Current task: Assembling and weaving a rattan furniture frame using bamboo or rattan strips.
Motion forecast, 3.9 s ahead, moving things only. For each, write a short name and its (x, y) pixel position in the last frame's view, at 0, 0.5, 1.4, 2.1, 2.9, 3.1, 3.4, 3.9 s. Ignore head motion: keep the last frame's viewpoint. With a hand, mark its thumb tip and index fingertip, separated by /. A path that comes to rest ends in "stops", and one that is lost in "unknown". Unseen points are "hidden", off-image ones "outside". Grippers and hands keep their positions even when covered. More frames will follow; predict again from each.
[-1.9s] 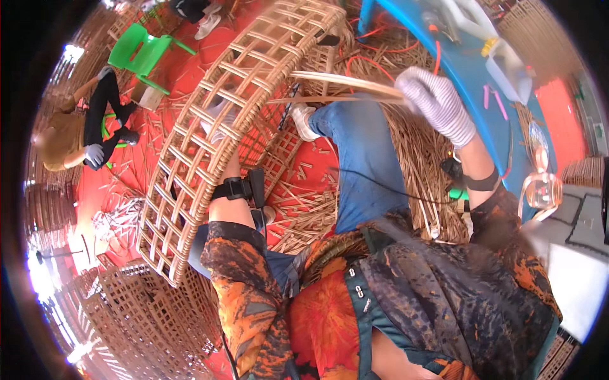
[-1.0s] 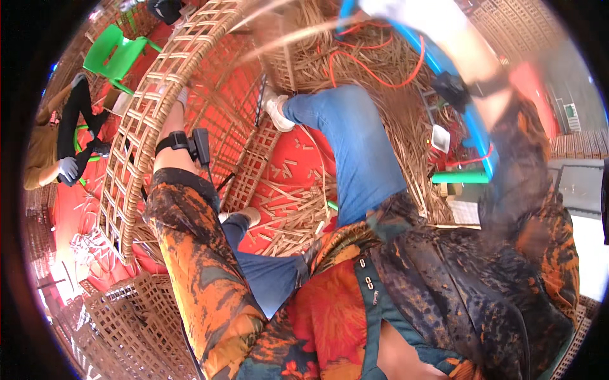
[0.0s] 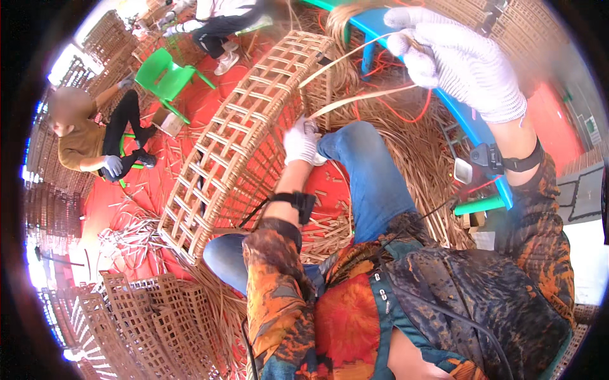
woven rattan furniture frame: (247, 147) (247, 147) (243, 136) stops
pair of long rattan strips: (357, 78) (378, 98) (343, 160) (367, 124) (375, 147) (363, 155) (327, 153) (322, 156)
left hand: (314, 123)/(314, 123) (444, 221)/(456, 185) (197, 180)/(179, 159) (308, 146)/(306, 118) (328, 143)/(328, 139) (333, 156)/(335, 152) (352, 176)/(355, 170) (349, 183)/(359, 170)
right hand: (421, 22)/(386, 18) (456, 83)/(445, 78) (398, 199)/(397, 198) (474, 150)/(477, 167) (505, 174)/(512, 180) (481, 174)/(485, 173) (371, 132)/(362, 119) (281, 120)/(269, 115)

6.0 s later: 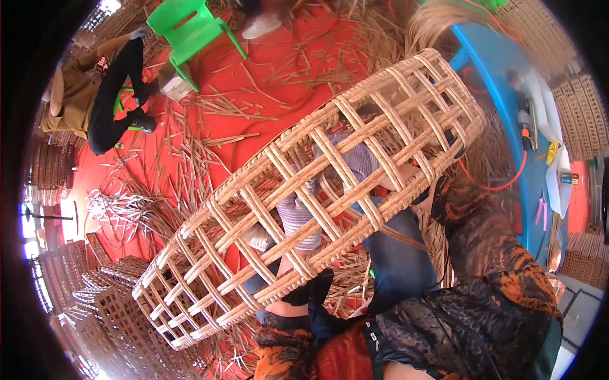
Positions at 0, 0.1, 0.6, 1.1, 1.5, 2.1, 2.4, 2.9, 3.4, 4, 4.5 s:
woven rattan furniture frame: (309, 199) (309, 200) (309, 200) (291, 182) (290, 172) (280, 169) (270, 156) (261, 167) (270, 165) (270, 174) (278, 198)
pair of long rattan strips: (395, 234) (397, 234) (401, 232) (372, 235) (367, 234) hidden hidden hidden hidden (339, 221) (341, 227)
left hand: (294, 258)/(289, 246) (294, 257)/(290, 245) (293, 256)/(288, 244) (297, 183)/(289, 167) (324, 163)/(331, 171) (283, 194)/(280, 191) (256, 160)/(251, 155) (252, 204)/(248, 200) (273, 169)/(269, 163) (273, 196)/(269, 188) (268, 225)/(264, 214)

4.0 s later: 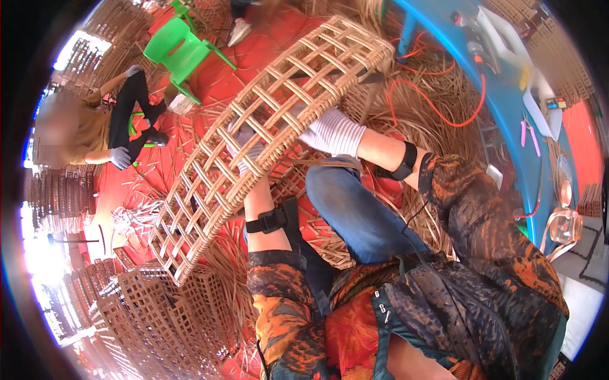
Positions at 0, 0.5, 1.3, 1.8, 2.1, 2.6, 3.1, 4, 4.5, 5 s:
woven rattan furniture frame: (266, 142) (267, 152) (255, 167) (262, 141) (270, 134) (261, 136) (270, 131) (260, 139) (254, 160) (263, 153)
pair of long rattan strips: (319, 163) (316, 163) (362, 145) (380, 139) (367, 147) hidden hidden (324, 168) hidden hidden
left hand: (267, 154)/(264, 150) (264, 177)/(261, 171) (284, 210)/(283, 206) (267, 158)/(266, 156) (259, 147)/(258, 149) (259, 155)/(257, 156) (259, 130)/(257, 131) (256, 170)/(254, 169) (285, 134)/(288, 130) (303, 148)/(303, 144)
right hand: (298, 132)/(293, 119) (299, 110)/(290, 106) (306, 99)/(300, 89) (440, 174)/(440, 176) (427, 181)/(429, 176) (288, 113)/(288, 109) (300, 94)/(295, 88) (302, 107)/(298, 99) (368, 134)/(367, 131) (454, 212)/(450, 206)

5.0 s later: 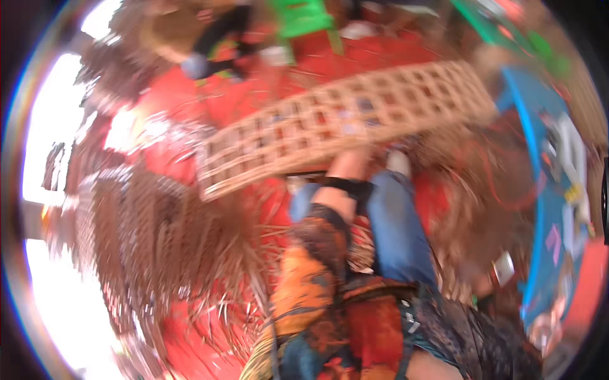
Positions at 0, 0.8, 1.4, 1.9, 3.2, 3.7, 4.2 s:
woven rattan furniture frame: (343, 133) (365, 125) (351, 116) (355, 123) (355, 114) (348, 126) (349, 122)
pair of long rattan strips: hidden (408, 182) (394, 180) hidden hidden (387, 163) (386, 159)
left hand: (380, 149)/(380, 146) (336, 134)/(333, 133) (350, 125)/(348, 123) (361, 137)/(361, 134) (388, 100)/(372, 93) (371, 160)/(367, 159) (368, 152)/(364, 149)
right hand: (461, 272)/(460, 265) (420, 135)/(414, 131) (412, 146)/(413, 141) (450, 286)/(447, 282) (443, 223)/(441, 218) (443, 218)/(440, 211) unknown

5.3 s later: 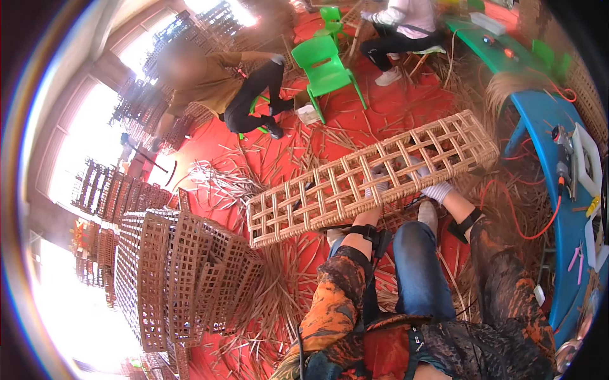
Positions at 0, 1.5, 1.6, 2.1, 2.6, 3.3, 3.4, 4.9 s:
woven rattan furniture frame: (373, 186) (372, 185) (374, 188) (368, 190) (368, 190) (375, 185) (376, 185) (374, 171)
pair of long rattan strips: hidden (435, 198) (443, 213) (424, 208) (427, 207) (429, 210) (430, 210) (441, 192)
left hand: (379, 207)/(378, 202) (364, 209)/(366, 203) (360, 222)/(362, 217) (359, 247)/(359, 241) (355, 248)/(357, 242) (282, 190)/(279, 183) (282, 188)/(280, 182) (286, 151)/(281, 156)
right hand: (414, 179)/(409, 169) (443, 210)/(443, 207) (456, 232)/(455, 230) (445, 247)/(446, 250) (446, 252)/(447, 254) (449, 255)/(450, 257) (449, 255)/(450, 257) (475, 242)/(476, 240)

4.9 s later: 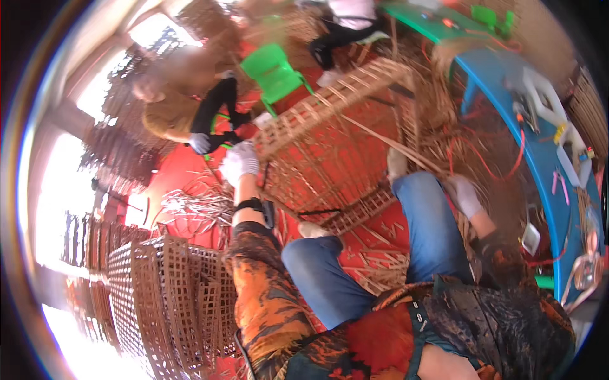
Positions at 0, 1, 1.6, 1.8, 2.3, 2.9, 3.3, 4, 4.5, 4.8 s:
woven rattan furniture frame: (333, 147) (330, 149) (324, 128) stops
pair of long rattan strips: (400, 147) (394, 139) (408, 159) (422, 158) (385, 161) (334, 115) (339, 114) (333, 139) (336, 129) (339, 123)
left hand: (246, 143)/(243, 150) (244, 127)/(239, 135) (337, 124)/(346, 128) (336, 113)/(344, 112) (355, 150)/(358, 148) (325, 115)/(325, 115) (328, 111)/(327, 110) (325, 116)/(322, 113) (322, 117)/(326, 117) (326, 121)/(329, 124)
right hand: (446, 184)/(447, 183) (436, 175)/(441, 175) (462, 212)/(474, 211) (505, 212)/(512, 219) (366, 125)/(371, 126) (341, 116)/(341, 118) (348, 115)/(347, 118) (340, 145)/(341, 141) (344, 133)/(346, 134) (349, 121)/(347, 120)

